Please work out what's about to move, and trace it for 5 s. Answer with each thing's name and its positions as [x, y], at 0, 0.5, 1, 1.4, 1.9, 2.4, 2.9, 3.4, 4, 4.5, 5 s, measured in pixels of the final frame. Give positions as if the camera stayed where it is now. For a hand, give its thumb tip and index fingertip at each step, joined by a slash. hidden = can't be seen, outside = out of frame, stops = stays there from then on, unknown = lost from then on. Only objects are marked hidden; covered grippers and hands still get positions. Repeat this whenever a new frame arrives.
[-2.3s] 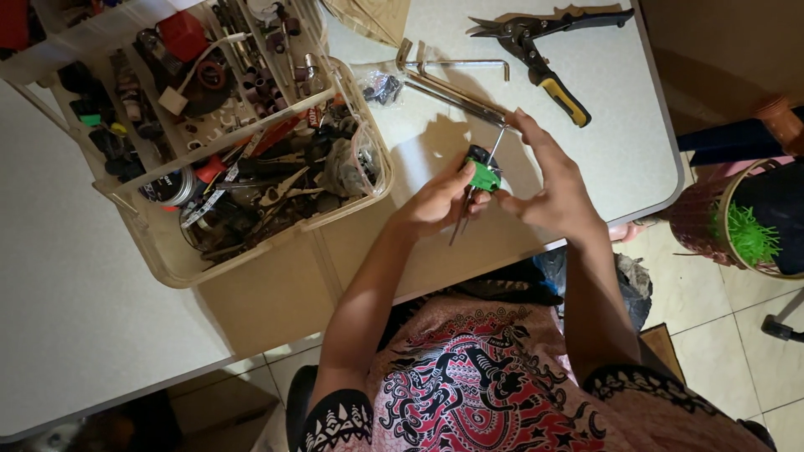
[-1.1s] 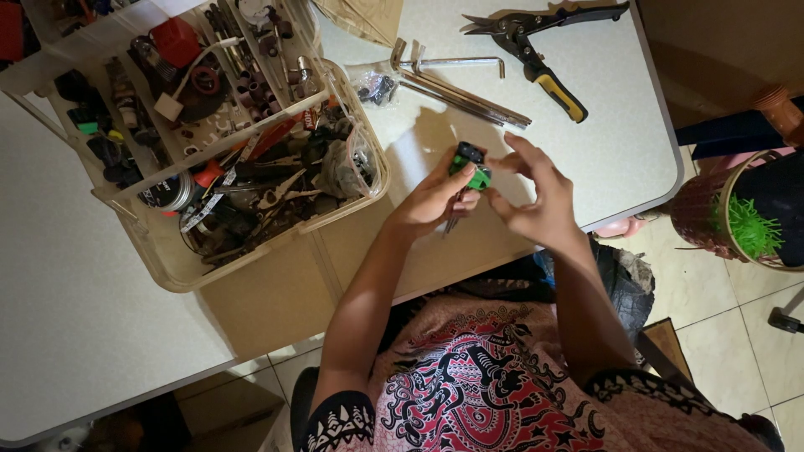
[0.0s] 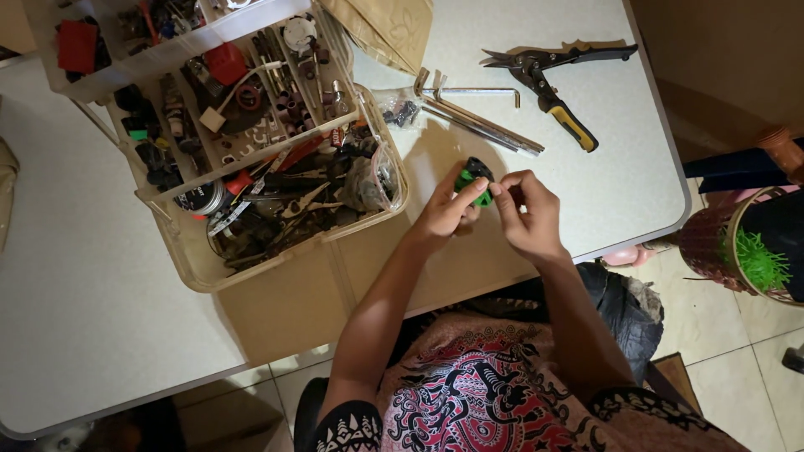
green and black hex key holder with keys: [474, 183] [472, 186] [481, 187] [482, 191] [477, 186] [469, 182] [470, 185] [471, 184] [469, 184] [482, 201] [488, 208]
medium silver hex key: [471, 90] [471, 90] [471, 90] [471, 90] [471, 90] [471, 87] [467, 91] [487, 98] [511, 78] [574, 128] [576, 162]
left hand: [483, 180]/[485, 174] [479, 182]/[481, 174] [489, 183]/[485, 187] [488, 187]/[492, 192] [479, 181]/[491, 185] [472, 174]/[482, 176] [472, 181]/[484, 179] [473, 183]/[484, 173] [470, 178]/[483, 175] [462, 182]/[498, 161] [474, 192]/[506, 171]
right hand: [496, 187]/[503, 189] [493, 192]/[497, 191] [500, 192]/[502, 194] [504, 189]/[505, 193] [520, 120]/[524, 114] [510, 85]/[505, 54] [491, 95]/[489, 89] [506, 105]/[510, 93] [525, 86]/[528, 83] [604, 135]/[605, 129] [603, 162]/[601, 158]

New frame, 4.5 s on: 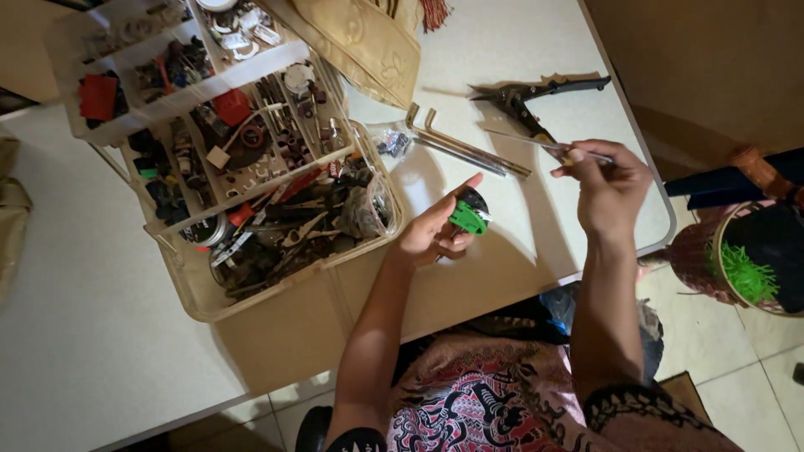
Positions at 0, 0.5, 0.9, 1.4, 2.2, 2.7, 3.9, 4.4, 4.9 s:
green and black hex key holder with keys: [469, 215] [475, 222] [478, 224] [480, 231] [482, 225] [474, 219] stops
medium silver hex key: [546, 144] [550, 175] [550, 199] [546, 200] [497, 206] [483, 199] [471, 217] stops
left hand: [448, 198]/[482, 177] [461, 207]/[490, 187] [462, 207]/[495, 190] [469, 214]/[499, 202] [468, 207]/[500, 196] [455, 202]/[487, 190] stops
right hand: [576, 150]/[576, 145] [577, 175]/[575, 171] [578, 181]/[591, 172] [579, 178]/[588, 172] [511, 189]/[543, 176] [513, 209]/[515, 172] [486, 238]/[490, 205] [489, 240]/[493, 211] [508, 231]/[494, 207]

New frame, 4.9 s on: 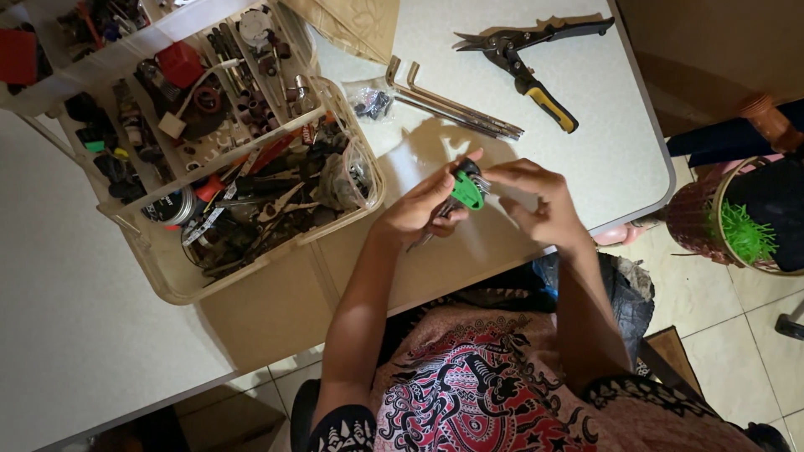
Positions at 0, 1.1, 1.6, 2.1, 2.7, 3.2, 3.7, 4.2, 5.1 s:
long silver hex key: [445, 118] [445, 115] [446, 122] [443, 123] [446, 124] [444, 125] [444, 128] [448, 127] [516, 100]
left hand: [444, 173]/[479, 154] [458, 184]/[490, 167] [461, 185]/[491, 167] [462, 187]/[492, 170] [463, 188]/[492, 170] [461, 187]/[492, 170] [461, 186]/[490, 169] [460, 185]/[490, 167] [446, 173]/[481, 158]
right hand: [503, 202]/[488, 176] [478, 147]/[482, 126] [474, 144]/[479, 137] [473, 153]/[470, 136] [469, 156]/[458, 117] [471, 159]/[455, 113] [474, 151]/[471, 96] [469, 154]/[474, 109] [521, 134]/[513, 130]

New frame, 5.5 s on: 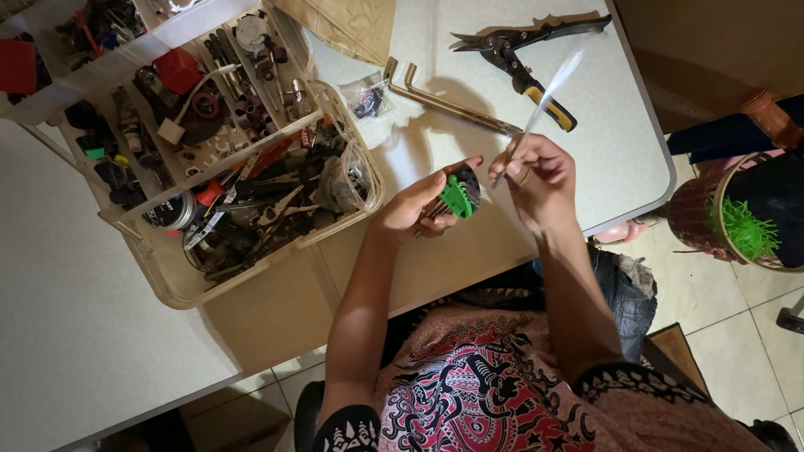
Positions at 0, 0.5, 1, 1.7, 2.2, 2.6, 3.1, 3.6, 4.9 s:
green and black hex key holder with keys: [457, 196] [456, 195] [459, 194] [458, 194] [461, 195] [469, 193] [469, 189] [466, 189] [438, 191]
long silver hex key: [538, 116] [555, 135] [543, 130] [519, 134] [514, 145] [520, 144] [512, 144] [488, 165] [433, 205]
left hand: [441, 174]/[477, 162] [441, 175]/[477, 166] [444, 178]/[477, 167] [438, 177]/[475, 164] [445, 176]/[477, 165] [453, 175]/[485, 164] [455, 172]/[486, 160] [450, 170]/[481, 159] [421, 168]/[458, 160]
right hand: [508, 162]/[510, 151] [496, 173]/[501, 163] [487, 179]/[491, 168] [578, 109]/[599, 74] [578, 105]/[570, 103] [575, 112]/[574, 105] [565, 109]/[561, 106] [544, 131]/[538, 128] [463, 208]/[466, 189]

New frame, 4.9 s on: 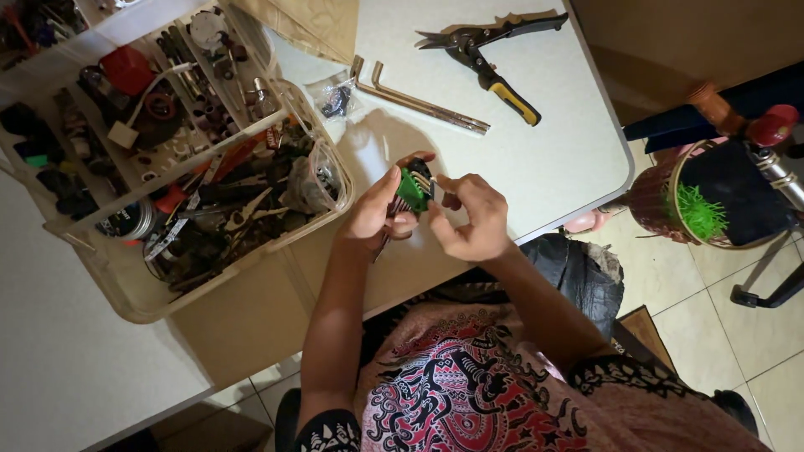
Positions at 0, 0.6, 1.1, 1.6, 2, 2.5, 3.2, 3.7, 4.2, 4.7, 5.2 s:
left hand: [394, 165]/[431, 156] [388, 163]/[424, 151] [386, 161]/[423, 149] [384, 163]/[420, 147] [382, 165]/[421, 151] [385, 167]/[424, 153] [386, 164]/[428, 151] [389, 164]/[429, 150] [388, 162]/[432, 150] [378, 172]/[414, 147] [388, 180]/[417, 148]
right hand: [438, 204]/[440, 185] [437, 183]/[441, 176] [435, 181]/[439, 173] [435, 187]/[440, 178] [424, 194]/[435, 180] [420, 206]/[434, 185] [439, 190]/[439, 186] stops

